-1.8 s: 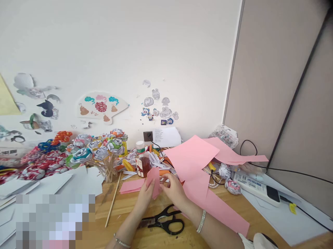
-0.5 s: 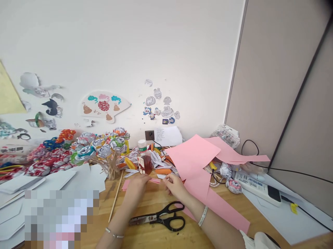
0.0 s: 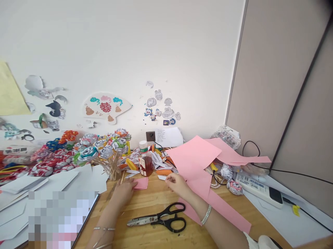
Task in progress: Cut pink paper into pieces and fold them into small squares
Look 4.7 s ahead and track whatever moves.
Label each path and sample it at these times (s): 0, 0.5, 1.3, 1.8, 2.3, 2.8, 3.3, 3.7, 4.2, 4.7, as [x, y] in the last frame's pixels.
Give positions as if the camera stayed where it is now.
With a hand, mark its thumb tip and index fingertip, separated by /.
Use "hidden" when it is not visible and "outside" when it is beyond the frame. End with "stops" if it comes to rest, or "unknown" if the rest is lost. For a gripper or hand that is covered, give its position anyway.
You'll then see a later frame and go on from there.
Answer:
small pink paper square: [139, 183] [142, 183] [133, 185] stops
wide pink paper strip: [199, 188] [199, 188] [189, 163] [173, 178] [160, 180] [166, 181] [167, 181] stops
left hand: [132, 188]/[138, 183] [139, 184]/[141, 182] [164, 183]/[165, 177] [159, 174]/[161, 173] [159, 177]/[160, 175] [158, 176]/[166, 172] [164, 179]/[169, 179] [162, 177]/[162, 181] [161, 176]/[161, 181] [160, 176]/[159, 182]
right hand: [166, 183]/[165, 183] [173, 223]/[163, 209] [204, 154]/[203, 155] [189, 160]/[190, 162] [171, 178]/[163, 169] [169, 177]/[173, 165] [171, 174]/[169, 171] stops

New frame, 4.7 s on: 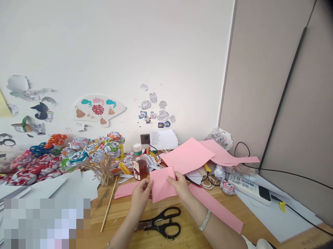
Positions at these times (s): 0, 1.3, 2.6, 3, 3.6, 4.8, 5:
wide pink paper strip: [163, 184] [164, 187] [154, 178] [159, 172] [160, 173] stops
left hand: [154, 180]/[153, 186] [154, 181]/[152, 188] [144, 176]/[144, 181] [152, 179]/[152, 182] [153, 179]/[151, 185] [156, 182]/[152, 189] [156, 183]/[153, 190]
right hand: [167, 177]/[166, 175] [173, 171]/[174, 179] [166, 179]/[164, 177] [170, 174]/[168, 174] [168, 176]/[167, 180] stops

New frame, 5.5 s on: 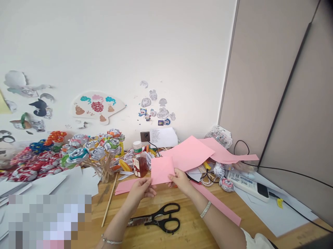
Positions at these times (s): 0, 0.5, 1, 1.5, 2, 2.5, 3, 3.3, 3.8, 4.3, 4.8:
wide pink paper strip: [162, 170] [160, 170] [160, 171] [158, 171] [163, 176] [163, 179] [162, 185] [163, 189] [162, 190] [166, 191] [160, 184]
left hand: [155, 178]/[153, 184] [155, 179]/[151, 184] [155, 181]/[152, 187] [156, 181]/[152, 189] [159, 186]/[154, 193] [160, 190]/[154, 195] [157, 183]/[153, 191] [159, 186]/[153, 195] [158, 186]/[152, 195] [162, 188]/[157, 197] [155, 182]/[153, 189]
right hand: [168, 175]/[168, 175] [167, 175]/[168, 178] [167, 176]/[168, 178] [168, 176]/[166, 176] [170, 178]/[168, 176] [170, 177]/[168, 177] [169, 179]/[167, 181] [171, 175]/[172, 183] [168, 181]/[167, 181] [172, 172]/[172, 181] [174, 169]/[173, 173]

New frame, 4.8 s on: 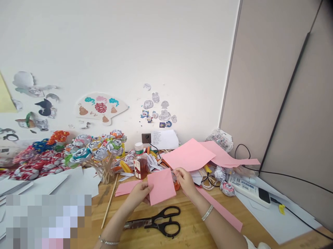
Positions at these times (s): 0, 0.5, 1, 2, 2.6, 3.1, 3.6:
wide pink paper strip: [161, 186] [157, 181] [155, 180] [155, 183] [155, 182] [154, 183] [160, 175]
left hand: [156, 184]/[154, 192] [163, 187]/[163, 189] [161, 183]/[157, 185] [161, 183]/[157, 175] unknown
right hand: [175, 171]/[174, 176] [160, 190]/[157, 189] [162, 188]/[157, 193] [160, 188]/[153, 187] [155, 200]/[151, 183] [167, 181]/[162, 182] [180, 167]/[177, 168]

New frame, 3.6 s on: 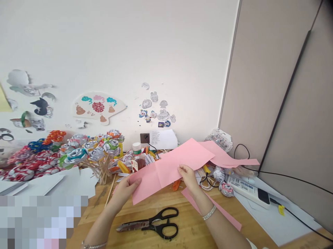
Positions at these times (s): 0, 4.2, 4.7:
wide pink paper strip: [158, 175] hidden [159, 156]
black-handled scissors: [152, 223] [166, 180] [166, 180]
right hand: [178, 167]/[176, 168] [168, 193]/[163, 191] [168, 192]/[163, 192]

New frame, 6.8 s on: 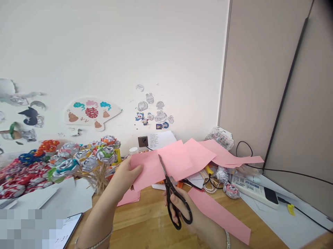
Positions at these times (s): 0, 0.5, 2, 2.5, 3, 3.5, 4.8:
wide pink paper strip: [160, 165] [160, 166] [160, 171] [160, 171] [160, 173] [160, 173] [159, 176]
black-handled scissors: [169, 185] [169, 186] [174, 185] [174, 185] [174, 184] [174, 185] [177, 182]
left hand: [145, 166]/[145, 163] [145, 167]/[145, 163] [151, 169]/[151, 167] [151, 169]/[151, 167] [153, 171]/[153, 166] stops
right hand: [173, 195]/[166, 200] [171, 195]/[166, 200] [174, 189]/[168, 194] [174, 189]/[168, 196] [176, 187]/[169, 193] [176, 186]/[169, 195] [179, 187]/[172, 193]

